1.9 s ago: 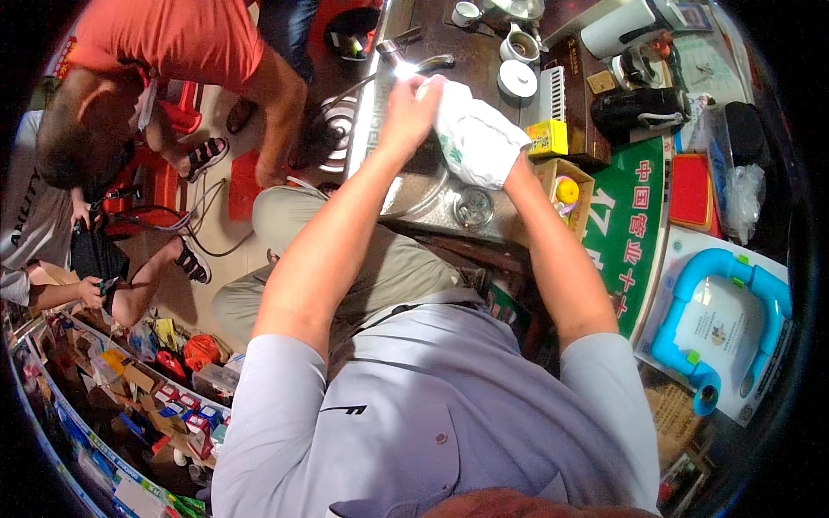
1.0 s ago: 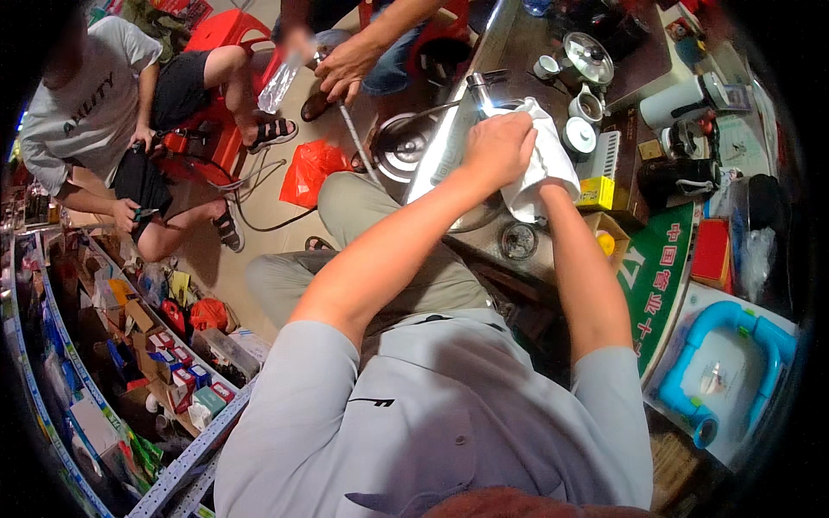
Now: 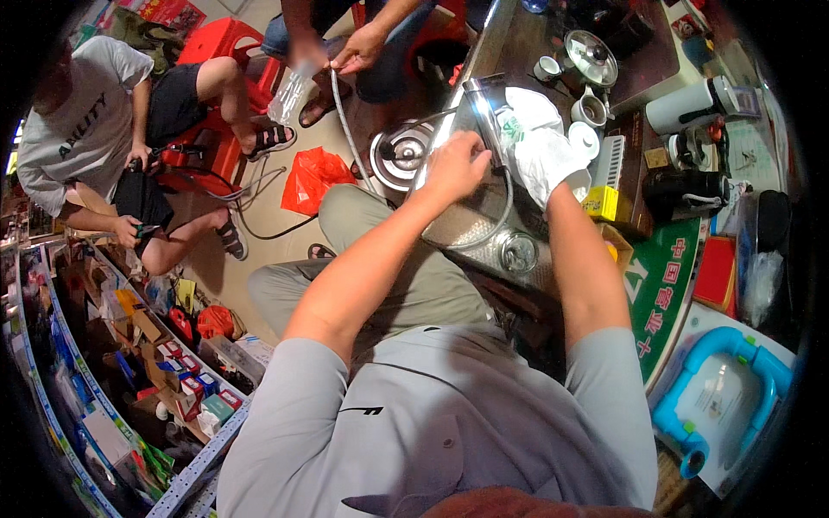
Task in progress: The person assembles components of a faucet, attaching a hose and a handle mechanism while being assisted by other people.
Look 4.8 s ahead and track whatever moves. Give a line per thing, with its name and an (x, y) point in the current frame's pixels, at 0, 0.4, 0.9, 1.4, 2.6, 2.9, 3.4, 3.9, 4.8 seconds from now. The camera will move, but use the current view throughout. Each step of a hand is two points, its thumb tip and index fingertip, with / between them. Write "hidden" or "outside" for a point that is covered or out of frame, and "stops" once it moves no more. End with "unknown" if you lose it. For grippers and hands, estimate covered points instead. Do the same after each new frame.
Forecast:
white bag with green print: (541, 146) (564, 163) (553, 174) (557, 188) (551, 201) stops
gray plastic mounting nut: hidden hidden hidden (609, 192) (422, 152) (415, 151) (401, 150) (396, 149) (423, 157)
small clear plastic bag: hidden hidden hidden (606, 196) (425, 151) (423, 151) (417, 154) (414, 160) (425, 153)
left hand: (488, 155)/(478, 152) (522, 141)/(504, 125) (504, 111)/(499, 120) (540, 230)/(550, 204) (421, 174)/(406, 135) (418, 161)/(402, 120) (421, 158)/(407, 127) (422, 146)/(414, 132) (396, 109)/(438, 123)
right hand: (511, 137)/(520, 134) (553, 165)/(558, 166) (562, 210)/(569, 195) (642, 177)/(609, 158) (442, 147)/(435, 136) (441, 140)/(441, 119) (441, 117)/(436, 133) (432, 147)/(435, 143) (533, 135)/(527, 136)

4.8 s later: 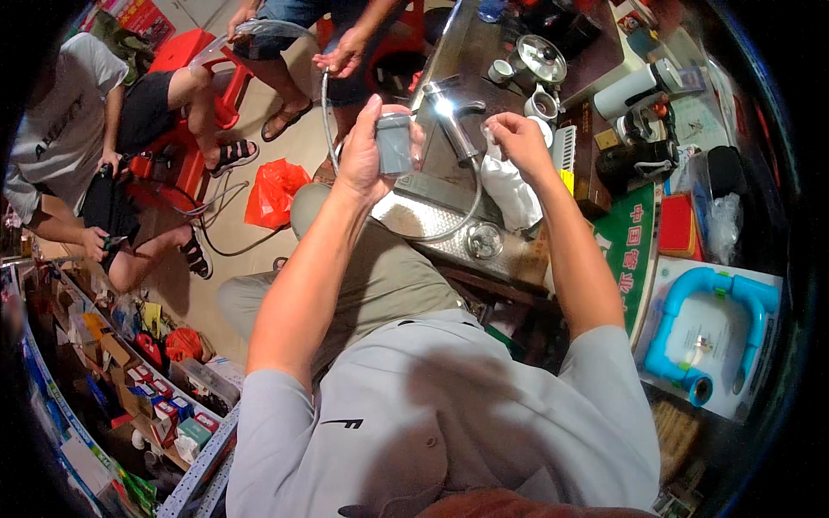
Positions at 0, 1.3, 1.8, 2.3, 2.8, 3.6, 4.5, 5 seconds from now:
gray plastic mounting nut: (394, 144) (405, 148) (401, 146) (411, 156) (424, 169) (427, 177) (432, 199) (421, 186)
small clear plastic bag: (395, 140) (406, 143) (403, 144) (413, 155) (428, 176) (431, 185) (438, 207) (424, 194)
left hand: (369, 101)/(406, 113) (384, 114)/(412, 128) (387, 112)/(402, 123) (410, 124)/(414, 138) (410, 131)/(435, 153) (409, 134)/(432, 164) (421, 158)/(437, 183) (410, 151)/(425, 163)
right hand: (490, 127)/(485, 129) (434, 147)/(439, 136) (411, 159)/(424, 150) (413, 177)/(432, 180) (436, 182)/(451, 191) (445, 161)/(445, 152) (452, 178)/(451, 180) (435, 184)/(436, 170)

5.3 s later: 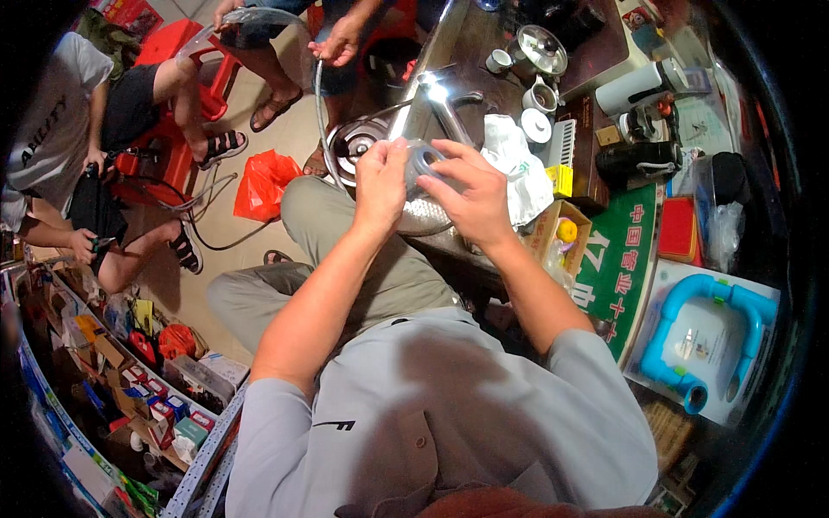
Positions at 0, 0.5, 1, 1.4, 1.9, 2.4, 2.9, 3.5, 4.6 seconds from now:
gray plastic mounting nut: (424, 164) (434, 152) (449, 148) (448, 149) (454, 140) (437, 151) (427, 129) (439, 133) (439, 133)
small clear plastic bag: (418, 175) (415, 164) (438, 145) (438, 159) (417, 164) (410, 165) (403, 168) (421, 167) (457, 219)
left hand: (407, 140)/(410, 159) (387, 137)/(395, 140) (426, 149)/(423, 143) (427, 143)/(425, 144) (405, 147)/(403, 149) (398, 149)/(397, 149) (393, 156)/(398, 150) (412, 157)/(417, 144) (456, 222)/(459, 204)
right hand: (425, 183)/(433, 169) (449, 156)/(451, 146) (464, 132)/(466, 142) (452, 135)/(448, 131) (447, 136)/(444, 132) (435, 166)/(443, 145) (431, 143)/(419, 132) (425, 155)/(425, 143) (434, 131)/(436, 125)

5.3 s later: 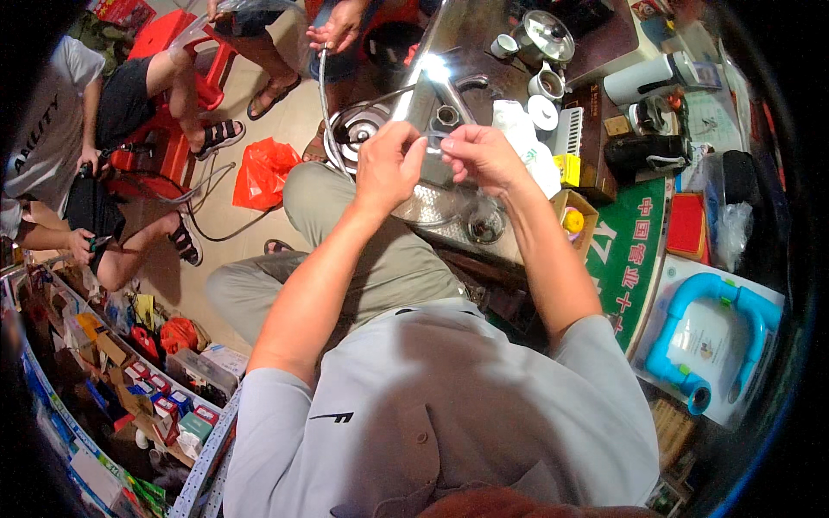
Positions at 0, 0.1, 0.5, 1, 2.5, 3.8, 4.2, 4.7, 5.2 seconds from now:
chrome faucet with braided hose: (447, 89) (447, 89) (447, 89) (447, 89) (386, 50) (138, 199) (171, 185) (161, 206) (145, 233)
gray plastic mounting nut: (446, 119) (446, 119) (446, 119) (446, 119) (446, 119) (446, 119) (449, 141) (460, 101) (450, 77)
small clear plastic bag: (435, 166) (431, 165) (429, 190) (486, 156) hidden hidden hidden hidden hidden
left hand: (423, 144)/(414, 146) (421, 150)/(412, 152) (423, 172)/(419, 179) (416, 164)/(403, 164) (384, 82)/(399, 82) (179, 199)/(193, 181) (212, 185)/(225, 172) (207, 206)/(219, 188) (168, 238)/(181, 209)
right hand: (443, 143)/(446, 149) (440, 149)/(443, 158) (432, 166)/(434, 185) (489, 131)/(483, 136) (412, 116)/(436, 87) (465, 124)/(465, 111) (447, 156)/(460, 132) (458, 117)/(459, 92) (452, 81)/(452, 63)

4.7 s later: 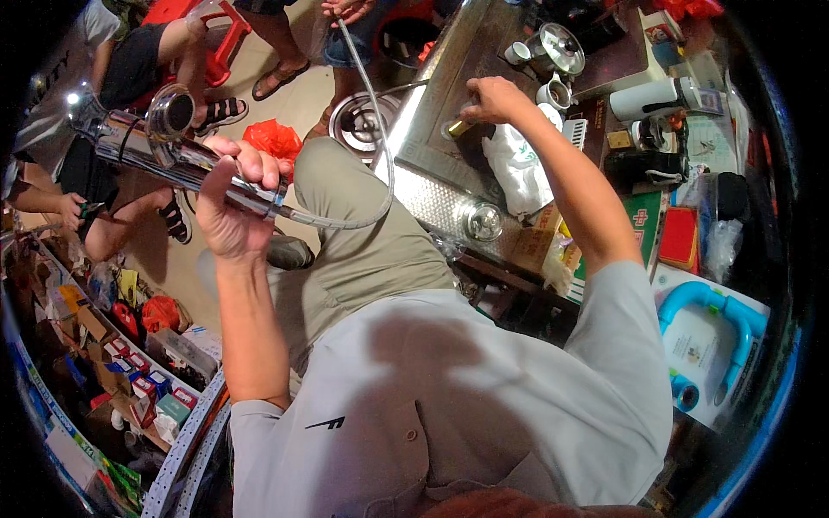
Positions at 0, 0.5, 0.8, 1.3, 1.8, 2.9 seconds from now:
chrome faucet with braided hose: (175, 158) (152, 186) (157, 173) (158, 199) (190, 185) hidden
gray plastic mounting nut: (477, 98) (465, 76) (465, 93) stops
thin faucet base ring: hidden hidden hidden (498, 86) (253, 155) (351, 103)
left hand: (223, 166)/(236, 149) (175, 196)/(192, 168) (176, 187)/(188, 167) (176, 204)/(185, 185) (242, 184)/(234, 169) (61, 415)/(42, 386)
right hand: (468, 116)/(471, 92) (464, 81)/(466, 64) (478, 102)/(492, 101) (504, 84)/(501, 86) (276, 150)/(269, 160) (356, 99)/(351, 87)

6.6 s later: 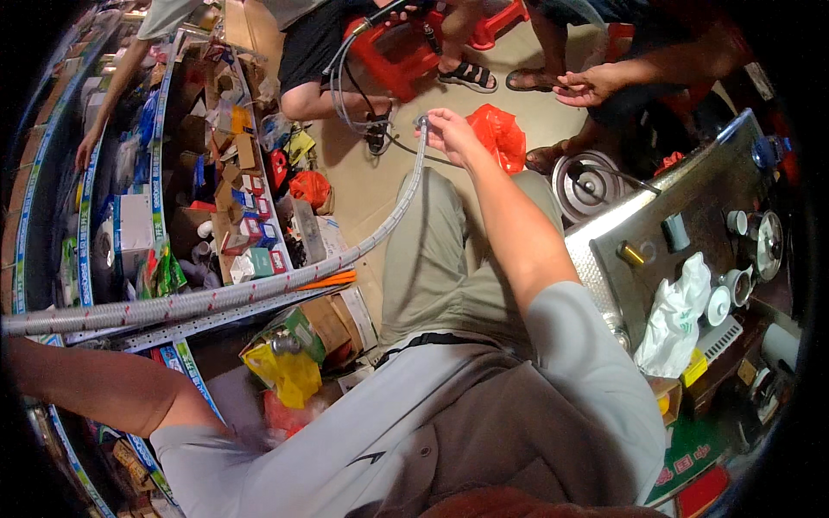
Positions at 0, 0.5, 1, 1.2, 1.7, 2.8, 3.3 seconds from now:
chrome faucet with braided hose: hidden hidden (49, 188) (159, 179) (280, 180) (373, 180) (359, 189)
thin faucet base ring: (424, 124) (446, 146) (436, 190) (397, 185) (350, 156) (367, 153) (374, 159)
right hand: (429, 116)/(425, 114) (452, 146)/(447, 141) (439, 186)/(436, 183) (401, 183)/(403, 179) (351, 171)/(352, 164) (390, 153)/(368, 135) (394, 164)/(374, 148)

